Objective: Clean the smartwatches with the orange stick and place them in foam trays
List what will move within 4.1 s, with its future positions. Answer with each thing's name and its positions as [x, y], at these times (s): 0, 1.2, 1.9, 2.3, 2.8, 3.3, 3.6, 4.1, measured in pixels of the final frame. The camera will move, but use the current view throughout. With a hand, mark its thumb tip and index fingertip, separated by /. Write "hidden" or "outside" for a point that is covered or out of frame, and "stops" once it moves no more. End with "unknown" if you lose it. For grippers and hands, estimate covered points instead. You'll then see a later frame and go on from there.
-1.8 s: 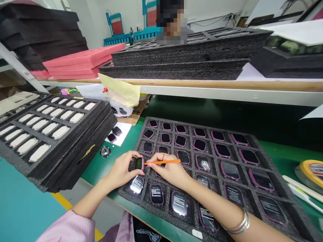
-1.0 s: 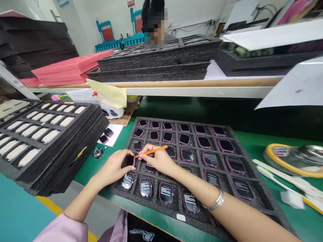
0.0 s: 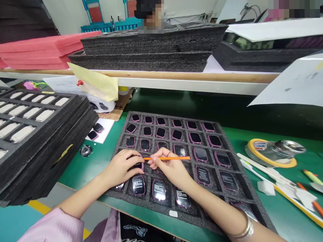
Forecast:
orange stick: [167, 159] [167, 160] [195, 158] [191, 161] [262, 163] [228, 167] [221, 166] [281, 168]
purple smartwatch: [136, 163] [135, 162] hidden hidden hidden [142, 160] stops
left hand: [143, 169]/[144, 162] [142, 169]/[139, 160] [163, 175]/[162, 166] [162, 175]/[161, 163] [178, 176]/[178, 169] [183, 180]/[184, 171] [183, 180]/[183, 164] [201, 188]/[202, 170]
right hand: [150, 156]/[154, 160] [151, 158]/[155, 160] [177, 156]/[175, 158] [174, 159]/[174, 163] [221, 145]/[217, 147] [206, 161]/[200, 166] [198, 162]/[195, 167] [241, 154]/[232, 158]

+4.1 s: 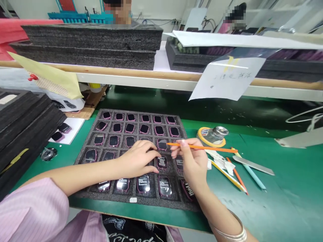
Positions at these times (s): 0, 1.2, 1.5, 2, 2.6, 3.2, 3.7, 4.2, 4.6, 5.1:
orange stick: [202, 147] [195, 156] [194, 156] [232, 159] [218, 156] [251, 169] [239, 187] [234, 187] [256, 195] [205, 182]
left hand: [158, 174]/[160, 158] [165, 171]/[165, 154] [165, 170]/[164, 156] [189, 175]/[187, 164] [182, 170]/[184, 156] [202, 208]/[193, 190] [193, 201]/[192, 188] [193, 202]/[193, 182] [174, 201]/[171, 188] [166, 196]/[168, 182]
right hand: [179, 140]/[177, 144] [176, 153]/[173, 159] [175, 153]/[174, 160] [211, 149]/[202, 155] [201, 151]/[194, 158] [229, 158]/[216, 163] [218, 177]/[208, 184] [210, 178]/[203, 186] [222, 180]/[211, 187] [184, 174]/[179, 183]

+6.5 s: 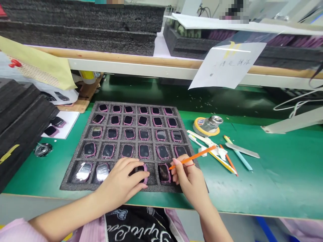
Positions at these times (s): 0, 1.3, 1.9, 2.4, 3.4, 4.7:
orange stick: [193, 157] [173, 163] [150, 163] [150, 165] [126, 165] [104, 170]
purple smartwatch: hidden [124, 171] [120, 176] [123, 175] stops
purple smartwatch: [102, 172] hidden hidden [102, 172] [92, 177] hidden
purple smartwatch: [84, 171] [84, 171] [84, 171] hidden hidden [65, 178]
left hand: [144, 182]/[147, 175] [132, 181]/[129, 175] [124, 184]/[124, 170] [118, 181]/[111, 172] [103, 186]/[98, 169] [84, 184]/[77, 172]
right hand: [174, 159]/[173, 168] [153, 163]/[152, 169] [130, 164]/[129, 168] [130, 166]/[129, 170] [108, 169]/[106, 172] [85, 172]/[86, 174]

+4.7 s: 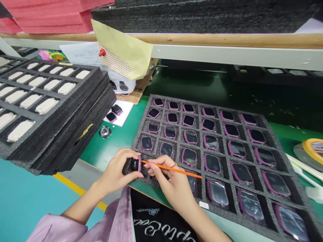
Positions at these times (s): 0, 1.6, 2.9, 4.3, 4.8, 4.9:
orange stick: [172, 169] hidden hidden outside stops
black foam tray of purple smartwatches: [202, 152] [202, 152] [197, 129] [214, 135] stops
purple smartwatch: [292, 223] [292, 223] [266, 163] hidden hidden hidden
purple smartwatch: [135, 165] [141, 130] stops
stack of four purple smartwatches: hidden hidden hidden [225, 172] [220, 177] [224, 181]
left hand: [143, 174]/[138, 160] outside [179, 143]/[180, 137] [220, 171]/[219, 175] [233, 161]/[228, 177] [232, 162]/[233, 184]
right hand: [151, 164]/[149, 166] outside [259, 170]/[250, 155] [232, 180]/[252, 165] [207, 177]/[220, 155] [205, 179]/[222, 152]

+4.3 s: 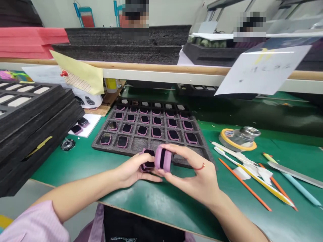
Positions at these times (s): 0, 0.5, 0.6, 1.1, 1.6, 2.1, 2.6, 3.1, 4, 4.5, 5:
stack of four purple smartwatches: [157, 159] [156, 165] [158, 167] [164, 168] [164, 170] [158, 167] [159, 174] [165, 167] [166, 168] [163, 169] [157, 169]
left hand: [157, 160]/[159, 165] [159, 148]/[163, 164] [158, 149]/[166, 169] [170, 168]/[172, 172] [174, 191]/[173, 174] [174, 185]/[169, 164] [171, 183]/[175, 172] [175, 187]/[175, 166] [169, 185]/[169, 158] [170, 174]/[165, 167] [175, 187]/[168, 170]
right hand: [162, 165]/[163, 147] [153, 170]/[152, 146] [151, 171]/[152, 143] [152, 175]/[163, 140] [152, 178]/[164, 140] [147, 182]/[161, 144] [155, 178]/[151, 143] [153, 175]/[166, 140] [153, 176]/[165, 140] [152, 174]/[164, 141] [150, 182]/[163, 149]

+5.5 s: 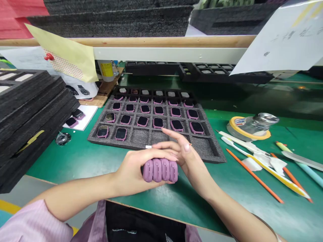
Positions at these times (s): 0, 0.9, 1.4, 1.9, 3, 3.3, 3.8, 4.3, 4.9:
orange stick: [254, 176] [254, 176] [254, 176] [254, 176] [254, 176] [245, 161] outside [248, 131] [205, 148]
stack of four purple smartwatches: [160, 171] [159, 164] [155, 161] [156, 161] [151, 155] [142, 156] [145, 158] [151, 160] [152, 161]
left hand: [171, 182]/[177, 161] [182, 184]/[177, 164] [159, 155]/[172, 157] [150, 150]/[173, 156] [154, 144]/[162, 145] [147, 149]/[150, 145] [153, 158]/[156, 151] [155, 157]/[162, 154] [155, 157]/[170, 158]
right hand: [182, 143]/[162, 130] [151, 172]/[160, 134] [171, 154]/[173, 158] [156, 174]/[162, 147] [191, 168]/[181, 163] [250, 162]/[251, 172] [300, 113]/[291, 119] [207, 124]/[204, 129] [176, 149]/[177, 154]

